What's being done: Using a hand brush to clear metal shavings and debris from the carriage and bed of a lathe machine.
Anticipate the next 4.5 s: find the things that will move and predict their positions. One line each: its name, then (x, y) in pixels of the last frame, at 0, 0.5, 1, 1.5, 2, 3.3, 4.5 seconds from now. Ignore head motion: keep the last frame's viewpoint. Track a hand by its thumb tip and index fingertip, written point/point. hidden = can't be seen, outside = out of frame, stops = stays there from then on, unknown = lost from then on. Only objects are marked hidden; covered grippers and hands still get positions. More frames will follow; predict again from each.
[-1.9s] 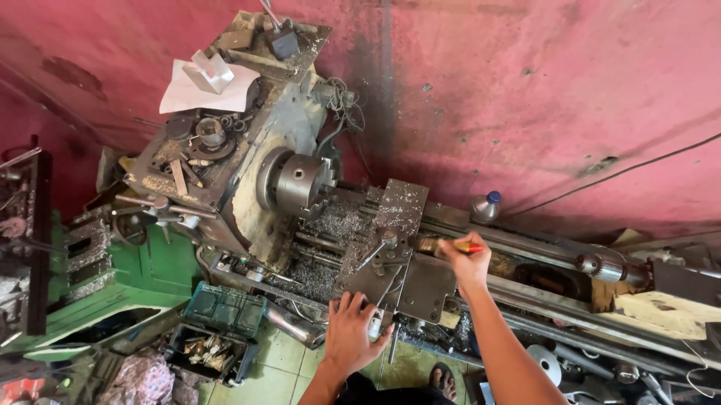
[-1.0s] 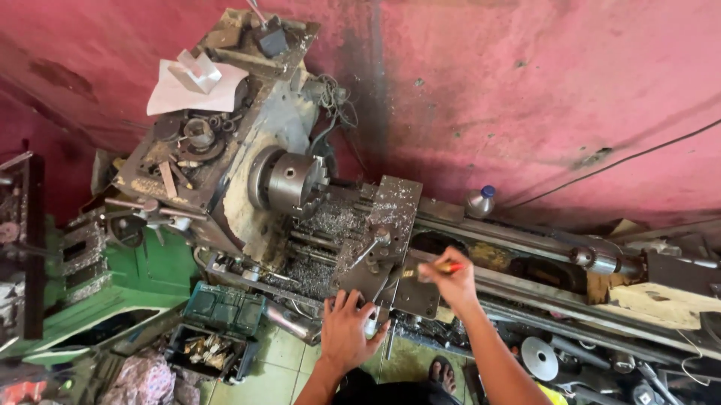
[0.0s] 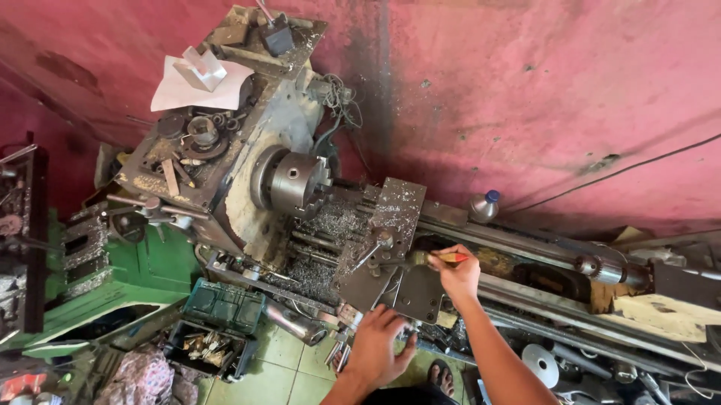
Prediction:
small hand brush with red-tipped wooden handle: (443, 258) (451, 248) (450, 244) (480, 261) (452, 244) (498, 252) (509, 256)
left hand: (414, 337)/(410, 329) (442, 341)/(432, 335) (411, 329)/(410, 294) (449, 323)/(437, 290) (450, 352)/(451, 338) (461, 297)/(450, 265) (454, 283)/(441, 263)
right hand: (429, 259)/(437, 255) (443, 246)/(451, 246) (442, 243)/(451, 239) (479, 256)/(487, 260) (445, 242)/(447, 242) (492, 252)/(491, 252) (500, 259)/(501, 255)

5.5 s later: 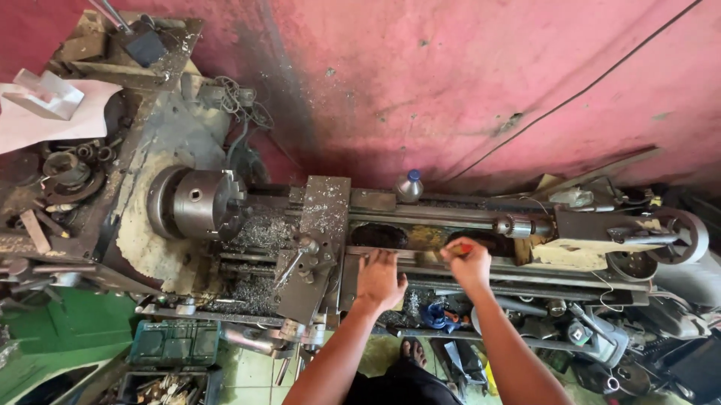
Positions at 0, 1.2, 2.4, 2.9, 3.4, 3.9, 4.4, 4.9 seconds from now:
small hand brush with red-tipped wooden handle: (448, 253) (500, 275) (508, 270) (504, 256) (498, 269) (495, 244) (507, 245) (492, 237)
left hand: (405, 278)/(397, 259) (453, 325)/(455, 300) (452, 297)/(461, 272) (443, 297)/(437, 267) (451, 301)/(449, 283) (452, 337)/(452, 324) (407, 345)/(405, 346) (411, 337)/(409, 313)
right hand: (442, 253)/(445, 251) (501, 282)/(499, 275) (505, 288)/(502, 282) (501, 279)/(499, 270) (491, 287)/(495, 282) (496, 244)/(487, 238) (510, 243)/(508, 245) (485, 235)/(488, 234)

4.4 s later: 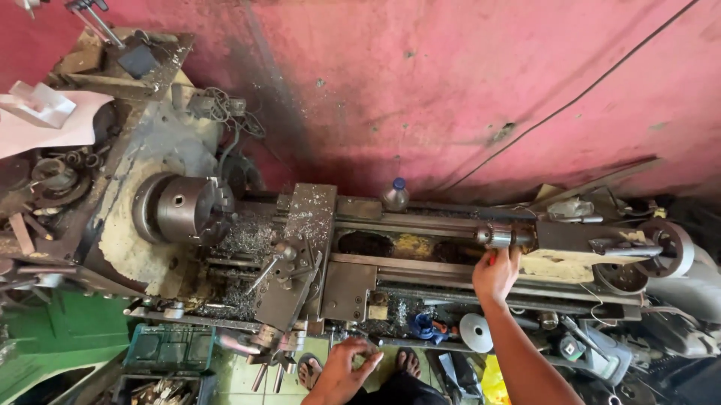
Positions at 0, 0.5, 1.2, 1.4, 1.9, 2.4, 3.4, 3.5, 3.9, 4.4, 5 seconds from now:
small hand brush with red-tipped wooden handle: (491, 256) (475, 248) (443, 242) (451, 241) (441, 229) (427, 230) (410, 238) (430, 242) (404, 245) (412, 248) (431, 253)
left hand: (381, 356)/(380, 358) (385, 348)/(386, 324) (405, 269)/(407, 246) (403, 260)/(402, 237) (391, 258)/(387, 234) (381, 265)/(371, 236) (357, 301)/(355, 281) (361, 306)/(355, 282) (364, 320)/(357, 287) (338, 324)/(359, 287) (339, 320)/(356, 290)
right hand: (494, 254)/(493, 256) (468, 246)/(471, 245) (439, 245)/(434, 241) (449, 259)/(446, 248) (442, 235)/(436, 229) (431, 234)/(421, 231) (403, 238)/(404, 240) (430, 242)/(423, 235) (399, 247)/(397, 245) (413, 251)/(408, 246) (431, 254)/(426, 248)

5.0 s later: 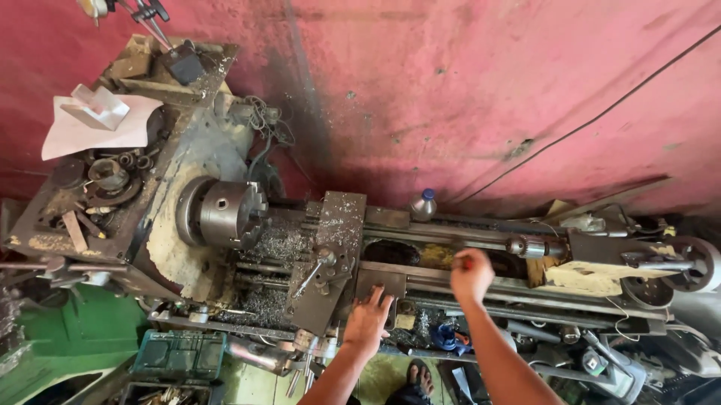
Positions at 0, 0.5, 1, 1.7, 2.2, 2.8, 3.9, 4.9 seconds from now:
small hand brush with red-tipped wooden handle: (461, 262) (435, 252) (415, 249) (402, 239) (418, 243) (429, 256) (427, 265) (404, 255)
left hand: (372, 326)/(389, 297) (372, 323)/(390, 295) (371, 323)/(389, 294) (375, 324)/(388, 293) (418, 315)/(403, 297) (398, 245)/(396, 240) (406, 260)/(410, 258) (392, 337)/(388, 339)
right hand: (461, 263)/(456, 257) (439, 256)/(435, 247) (419, 259)/(414, 251) (398, 257)/(400, 252) (417, 254)/(413, 246) (427, 254)/(426, 251) (432, 269)/(428, 252) (402, 254)/(396, 248)

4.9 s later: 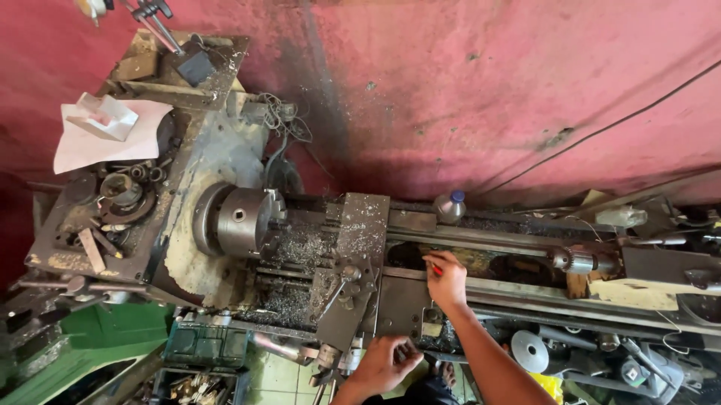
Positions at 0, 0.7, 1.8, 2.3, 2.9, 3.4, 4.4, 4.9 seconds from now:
small hand brush with red-tipped wooden handle: (433, 264) (429, 264) (412, 253) (434, 255) (439, 250) (434, 246) (408, 240) (409, 236)
left hand: (422, 360)/(417, 362) (417, 362)/(405, 355) (415, 373)/(401, 363) (433, 328)/(422, 333) (440, 320)/(428, 295) (437, 302)/(408, 274) (432, 348)/(424, 315) (436, 352)/(426, 317)
right hand: (430, 263)/(424, 256) (430, 268)/(422, 259) (402, 251)/(403, 250) (430, 252)/(428, 251) (429, 246)/(432, 245) (432, 241)/(439, 239) (413, 241)/(405, 237) (418, 240)/(403, 234)

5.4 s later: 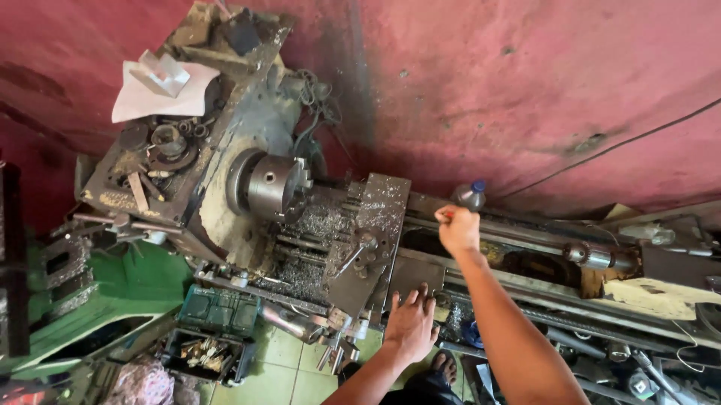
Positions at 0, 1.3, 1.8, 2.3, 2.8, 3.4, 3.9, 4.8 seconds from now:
small hand brush with red-tipped wooden handle: (442, 217) (477, 215) (491, 224) (502, 221) (480, 229) (467, 216) (467, 233) (515, 270)
left hand: (437, 329)/(434, 296) (437, 331)/(432, 297) (438, 330)/(433, 297) (438, 328)/(432, 297) (438, 330)/(434, 297) (436, 331)/(433, 297) (436, 339)/(438, 314) (466, 292)/(453, 271)
right hand: (449, 219)/(435, 216) (479, 215)/(473, 213) (490, 218)/(484, 218) (508, 223)/(499, 218) (478, 227)/(479, 225) (470, 213)/(469, 211) (472, 226)/(470, 226) (506, 264)/(505, 261)

